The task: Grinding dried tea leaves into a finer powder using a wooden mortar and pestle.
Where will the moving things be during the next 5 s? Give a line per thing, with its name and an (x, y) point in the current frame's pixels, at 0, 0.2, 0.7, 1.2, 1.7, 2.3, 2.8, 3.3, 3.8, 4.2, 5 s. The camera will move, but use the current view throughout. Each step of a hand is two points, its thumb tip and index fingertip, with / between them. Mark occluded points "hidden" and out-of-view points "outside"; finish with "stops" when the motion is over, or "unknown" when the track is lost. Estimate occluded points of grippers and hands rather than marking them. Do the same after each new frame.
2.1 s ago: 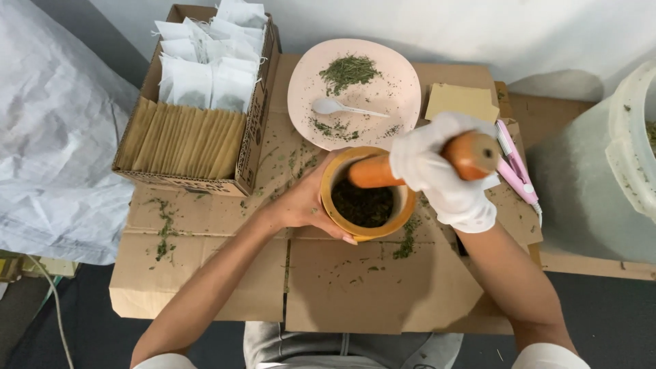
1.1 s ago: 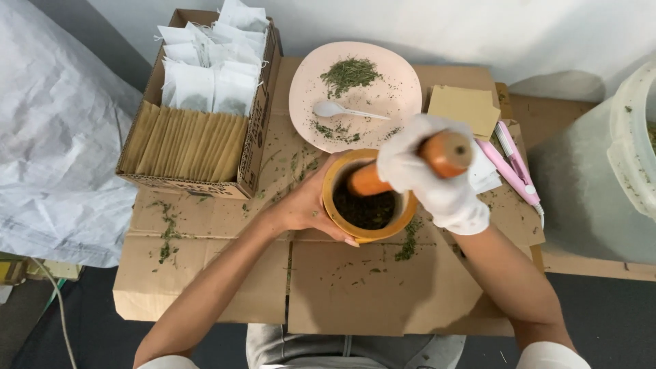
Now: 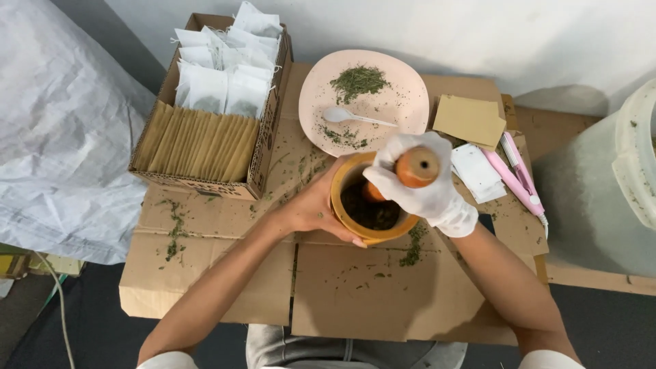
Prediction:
right hand: (363, 166)/(375, 179) (365, 167)/(380, 178) (401, 163)/(399, 171) (414, 145)/(414, 172) (370, 158)/(381, 167) (368, 172)/(375, 173) (386, 163)/(389, 158) (362, 171)/(372, 164) (378, 144)/(398, 165) (376, 166)/(396, 178) (359, 167)/(379, 183)

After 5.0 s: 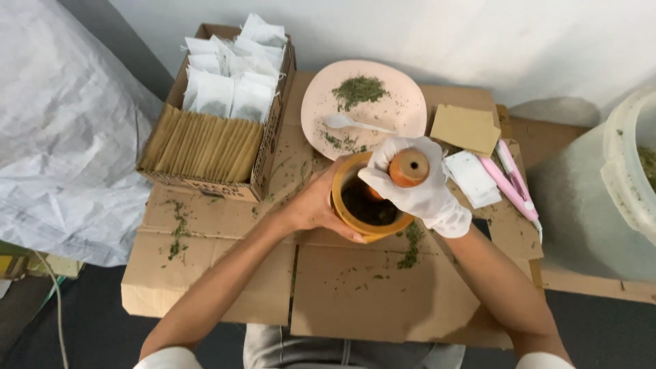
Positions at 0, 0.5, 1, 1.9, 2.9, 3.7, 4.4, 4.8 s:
right hand: (359, 167)/(379, 183) (364, 159)/(380, 172) (368, 161)/(380, 171) (364, 167)/(384, 176) (363, 166)/(382, 175) (370, 165)/(388, 179) (366, 155)/(381, 166) (370, 161)/(383, 168)

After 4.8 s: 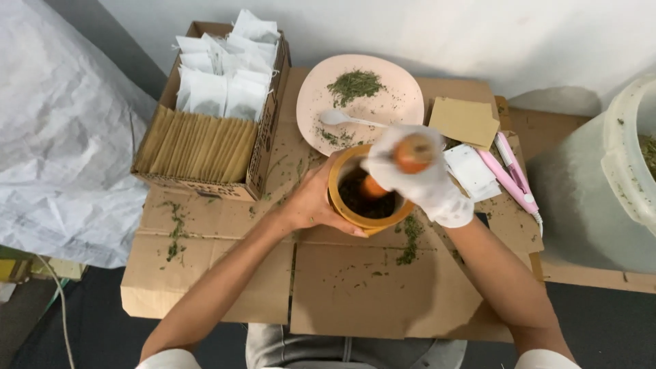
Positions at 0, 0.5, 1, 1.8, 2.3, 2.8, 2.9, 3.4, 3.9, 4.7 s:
wooden pestle: (395, 169) (407, 167) (396, 170) (396, 167) (391, 170) (397, 165) (406, 169) (389, 185) (393, 176) (396, 165)
right hand: (364, 158)/(377, 165) (381, 152)/(391, 147) (378, 149)/(392, 158) (374, 156)/(388, 158) (364, 148)/(378, 164) (369, 143)/(388, 154) (374, 138)/(393, 150) (355, 175)/(376, 194) (363, 166)/(380, 167) (372, 153)/(387, 144)

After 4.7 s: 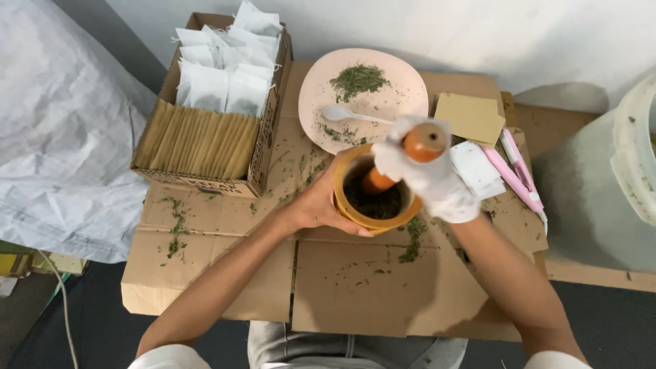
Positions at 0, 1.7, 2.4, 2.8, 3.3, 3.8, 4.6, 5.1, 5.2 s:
right hand: (377, 150)/(393, 141) (370, 148)/(388, 160) (424, 136)/(425, 138) (368, 164)/(390, 176) (378, 151)/(390, 162) (377, 155)/(388, 167) (369, 161)/(386, 173) (372, 162)/(388, 166) (369, 163)/(382, 169)

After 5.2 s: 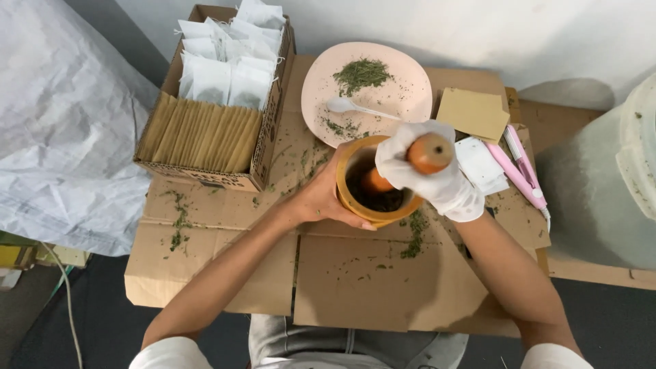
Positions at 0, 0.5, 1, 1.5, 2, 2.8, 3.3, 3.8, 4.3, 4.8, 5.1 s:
wooden pestle: (405, 168) (407, 175) (404, 170) (407, 167) (408, 181) (408, 177) (414, 170) (406, 166) (425, 189) (390, 186) (415, 172)
wooden mortar: (379, 181) (381, 187) (381, 186) (382, 183) (379, 183) (383, 187) (384, 190) (380, 197) (380, 194) (377, 196) (380, 191)
left hand: (371, 231)/(372, 143) (372, 231)/(371, 144) (376, 234)/(376, 142) (375, 230)/(375, 144) (375, 231)/(376, 144) (379, 237)/(381, 147) (370, 237)/(379, 148) (367, 240)/(382, 156) (360, 240)/(375, 156) stops
right hand: (372, 161)/(385, 167) (371, 160)/(387, 172) (376, 158)/(395, 171) (373, 156)/(393, 169) (377, 135)/(400, 154) (367, 152)/(386, 170) (378, 155)/(395, 168) (380, 147)/(396, 162) (399, 174)/(414, 177) (355, 185)/(366, 191) (383, 155)/(401, 171)

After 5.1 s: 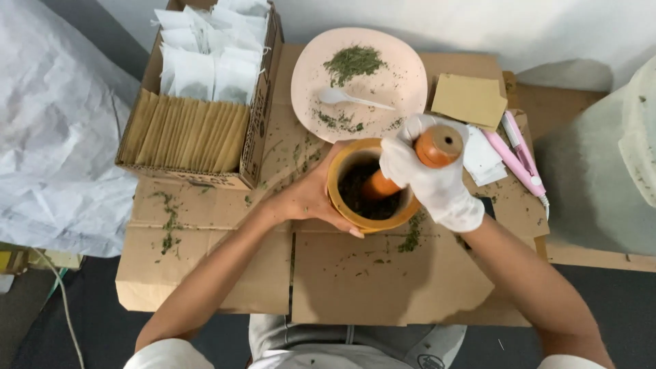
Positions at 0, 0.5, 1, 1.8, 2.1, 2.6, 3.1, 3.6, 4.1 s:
wooden pestle: (409, 166) (409, 191) (400, 191) (380, 166) (386, 194) (393, 177) (421, 177) (398, 158) (383, 160)
right hand: (375, 149)/(395, 165) (365, 170)/(389, 194) (358, 191)/(382, 205) (348, 160)/(365, 170) (344, 188)/(359, 197) (346, 170)/(372, 183) (413, 149)/(428, 161) (364, 144)/(383, 155) (349, 163)/(370, 169)

